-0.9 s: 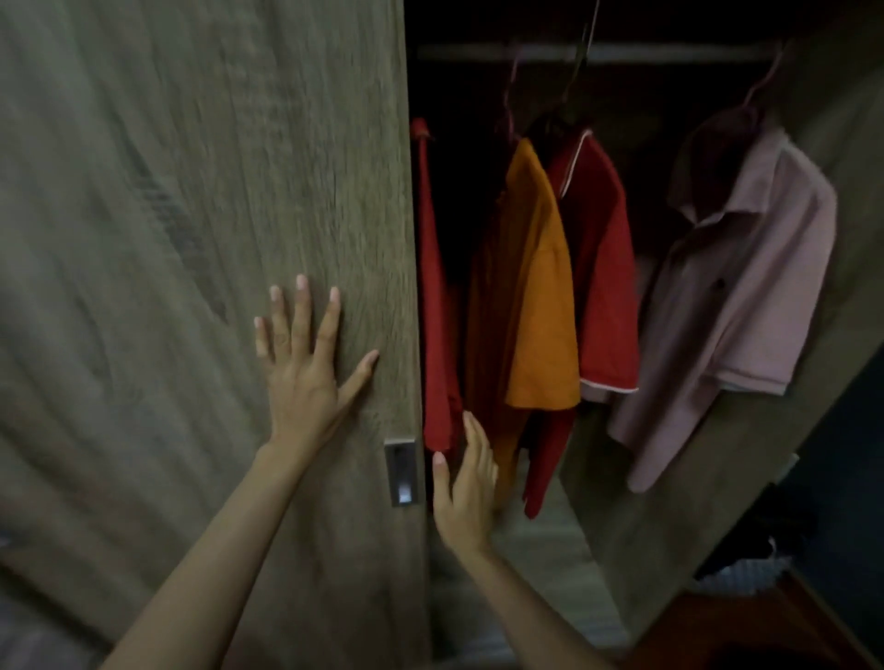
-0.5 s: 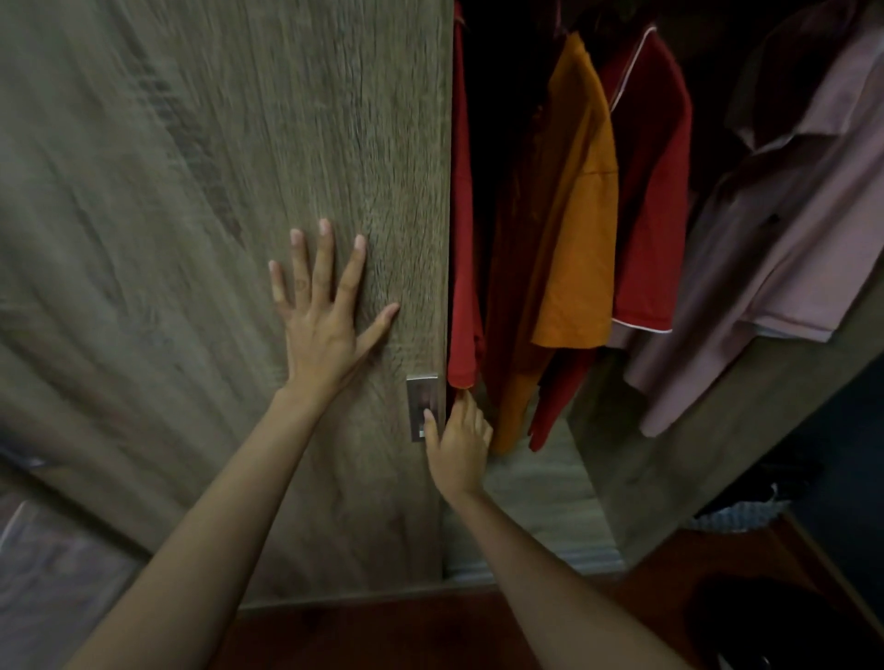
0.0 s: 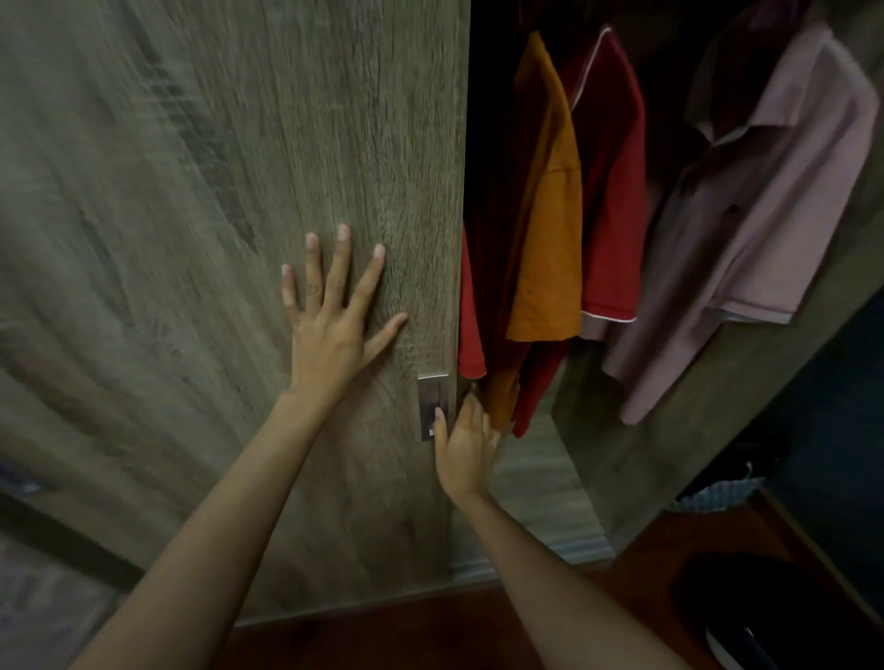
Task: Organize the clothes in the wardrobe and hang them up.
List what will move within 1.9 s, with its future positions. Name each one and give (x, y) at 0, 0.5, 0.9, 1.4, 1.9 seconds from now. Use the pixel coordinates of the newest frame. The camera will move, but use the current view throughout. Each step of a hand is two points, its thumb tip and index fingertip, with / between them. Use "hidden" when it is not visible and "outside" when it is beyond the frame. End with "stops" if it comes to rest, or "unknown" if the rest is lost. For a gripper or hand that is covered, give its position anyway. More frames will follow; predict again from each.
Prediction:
wood-grain sliding wardrobe door: (269, 297) (387, 291) (483, 291) (583, 282) (636, 279)
left hand: (400, 302)/(368, 240) (484, 328)/(485, 273) (549, 344)/(570, 296) (656, 333)/(691, 288) (715, 326)/(756, 283)
right hand: (441, 410)/(468, 393) (539, 399)/(561, 386) (629, 386)/(641, 377) (722, 377)/(726, 376) (762, 371)/(812, 377)

